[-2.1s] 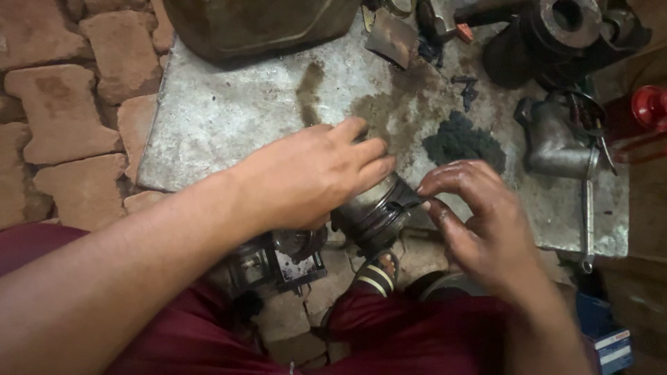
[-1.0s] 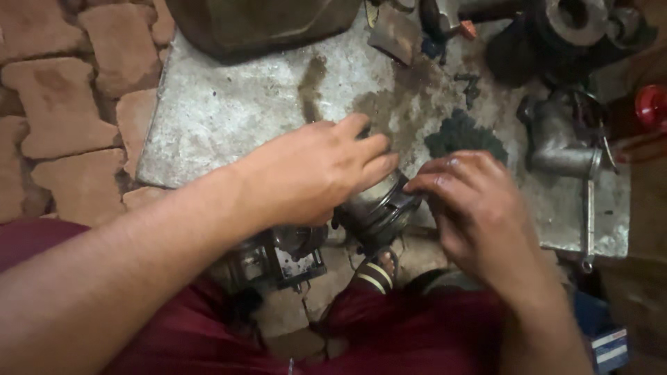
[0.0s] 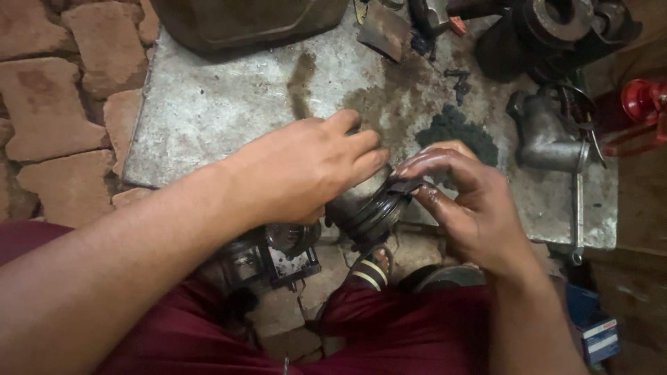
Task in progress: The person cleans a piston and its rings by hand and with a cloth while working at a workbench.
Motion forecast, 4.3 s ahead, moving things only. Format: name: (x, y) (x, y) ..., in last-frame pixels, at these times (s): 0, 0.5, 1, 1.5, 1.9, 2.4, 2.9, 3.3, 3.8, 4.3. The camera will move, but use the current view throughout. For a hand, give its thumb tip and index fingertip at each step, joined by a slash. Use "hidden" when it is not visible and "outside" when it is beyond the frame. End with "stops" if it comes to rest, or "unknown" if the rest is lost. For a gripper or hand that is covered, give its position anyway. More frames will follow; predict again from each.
dark piece of emery cloth: (403, 185) (404, 189) (416, 192) (397, 203) (401, 193) (409, 198) (443, 177) (407, 181) (434, 193) (407, 189)
left hand: (314, 207)/(383, 148) (314, 208)/(379, 148) (315, 200)/(381, 150) (318, 187)/(376, 154) (323, 168)/(376, 146) (319, 182)/(380, 142) (309, 192)/(382, 142) (308, 199)/(380, 142) stops
right hand: (417, 193)/(409, 175) (429, 190)/(406, 178) (436, 190)/(411, 176) (422, 195)/(401, 189) (416, 191)/(410, 168) (427, 200)/(428, 188) (438, 192)/(453, 165) (431, 199)/(423, 173) (447, 203)/(437, 177) (422, 217)/(416, 181)

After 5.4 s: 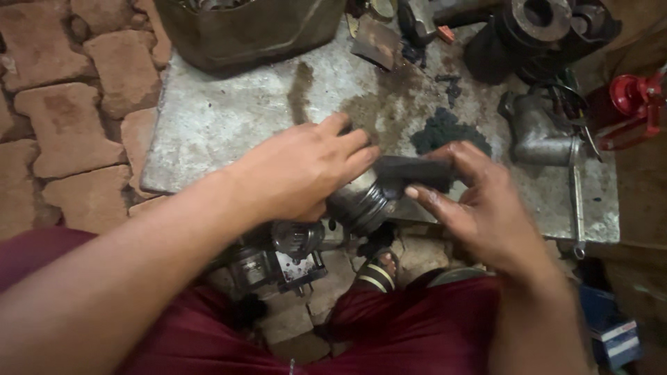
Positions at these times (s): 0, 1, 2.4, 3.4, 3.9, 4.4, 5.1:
dark piece of emery cloth: (412, 174) (399, 195) (392, 199) (394, 191) (389, 195) (379, 211) (378, 215)
left hand: (312, 203)/(373, 147) (312, 207)/(371, 149) (314, 208)/(370, 147) (314, 209)/(367, 152) (310, 194)/(373, 147) (340, 171)/(371, 142) (334, 167)/(370, 145)
right hand: (411, 193)/(416, 169) (418, 203)/(400, 185) (414, 192)/(397, 176) (407, 192)/(391, 184) (408, 203)/(383, 181) (401, 204)/(382, 191) (395, 201)/(375, 188)

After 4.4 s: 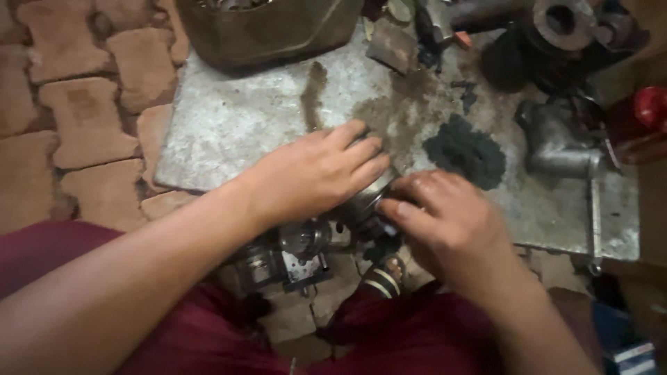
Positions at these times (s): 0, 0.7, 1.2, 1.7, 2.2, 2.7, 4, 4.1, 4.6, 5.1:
metal piston: (359, 191) (352, 194) (362, 187) (356, 186) (353, 190) (353, 193) (353, 189) (358, 191) (355, 191) (364, 176)
dark piece of emery cloth: (387, 220) (386, 223) (406, 196) (401, 197) (383, 219) (409, 199) hidden hidden (398, 201) (412, 200)
left hand: (349, 178)/(380, 151) (343, 175)/(379, 154) (355, 174)/(382, 149) (353, 173)/(382, 147) (351, 178)/(379, 154) (351, 179)/(379, 157) (357, 170)/(372, 159) (352, 173)/(375, 157) (359, 173)/(373, 164) (356, 172)/(357, 106)
right hand: (408, 213)/(390, 200) (402, 210)/(383, 197) (421, 204)/(396, 182) (423, 202)/(396, 180) (407, 217)/(389, 205) (421, 212)/(401, 189) (395, 229)/(382, 214) (410, 205)/(397, 187) (415, 209)/(394, 187) (424, 207)/(402, 188)

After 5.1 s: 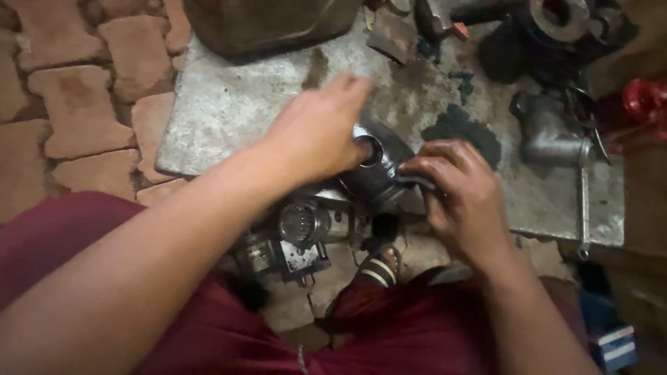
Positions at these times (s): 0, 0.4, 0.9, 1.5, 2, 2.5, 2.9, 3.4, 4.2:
dark piece of emery cloth: (417, 181) (402, 192) (384, 206) (413, 179) (437, 158) (396, 201) (416, 181) (440, 157) (433, 165)
left hand: (360, 155)/(364, 87) (358, 143)/(348, 104) (355, 139)/(350, 99) (361, 134)/(354, 104) (357, 140)/(354, 99) (357, 139)/(356, 103) (360, 140)/(358, 106) (360, 140)/(358, 101) (375, 129)/(355, 118)
right hand: (428, 189)/(408, 169) (394, 192)/(389, 183) (403, 199)/(390, 187) (398, 205)/(382, 197) (433, 168)/(418, 148) (415, 194)/(385, 176) (394, 211)/(377, 201) (436, 169)/(418, 149) (436, 175)/(416, 154)

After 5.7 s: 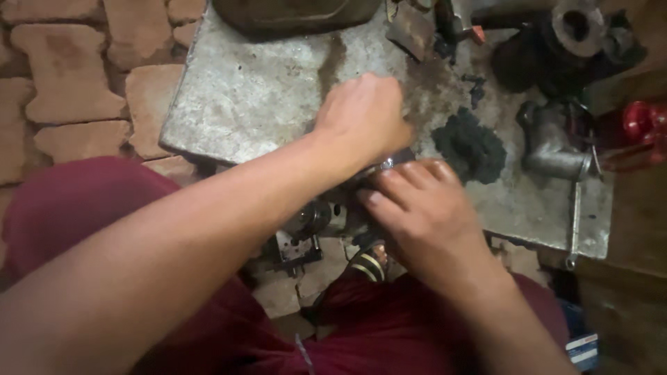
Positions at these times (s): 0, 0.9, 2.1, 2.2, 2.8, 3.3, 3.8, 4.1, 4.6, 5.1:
metal piston: (379, 156) (387, 158) (384, 155) (385, 156) (390, 162) (382, 164) (378, 161) (379, 163) (393, 163) (376, 169)
dark piece of emery cloth: hidden (407, 196) hidden hidden (445, 179) (442, 178) (438, 191) (447, 176) (455, 183) (436, 188)
left hand: (396, 126)/(385, 116) (416, 110)/(392, 105) (400, 110)/(391, 105) (404, 110)/(392, 106) (410, 112)/(394, 106) (404, 115)/(394, 110) (406, 111)/(397, 107) (396, 108)/(376, 112) (414, 127)/(388, 124) (406, 120)/(374, 140)
right hand: (389, 216)/(374, 198) (433, 194)/(411, 175) (404, 200)/(391, 185) (403, 205)/(392, 191) (441, 181)/(435, 162) (434, 181)/(420, 159) (444, 195)/(425, 172) (434, 184)/(427, 166) (450, 190)/(441, 171) (432, 196)/(431, 179)

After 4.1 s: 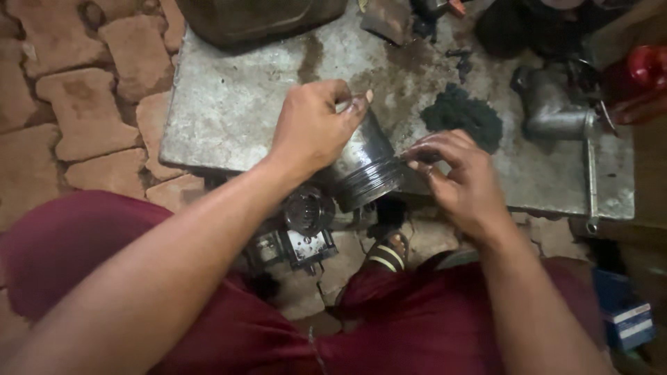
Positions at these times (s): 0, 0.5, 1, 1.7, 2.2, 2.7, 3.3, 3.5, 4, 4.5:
metal piston: (359, 156) (370, 155) (356, 163) (357, 164) (367, 163) (374, 162) (373, 162) (375, 159) (374, 161) (369, 158)
dark piece of emery cloth: (424, 159) (434, 165) (414, 173) (360, 203) (422, 170) (444, 155) (417, 159) (420, 163) (408, 171) (407, 181)
left hand: (364, 100)/(348, 107) (381, 116)/(361, 117) (374, 111)/(350, 135) (386, 110)/(355, 126) (397, 126)/(355, 128) (395, 120)/(360, 128) (394, 114)/(367, 120) (394, 116)/(369, 121) (396, 116)/(369, 119) (402, 122)/(366, 127)
right hand: (413, 169)/(402, 152) (430, 172)/(418, 155) (412, 181)/(407, 164) (384, 202)/(365, 187) (432, 182)/(411, 159) (434, 161)/(461, 125) (410, 169)/(418, 153) (418, 171)/(420, 155) (412, 177)/(398, 155) (432, 184)/(397, 165)

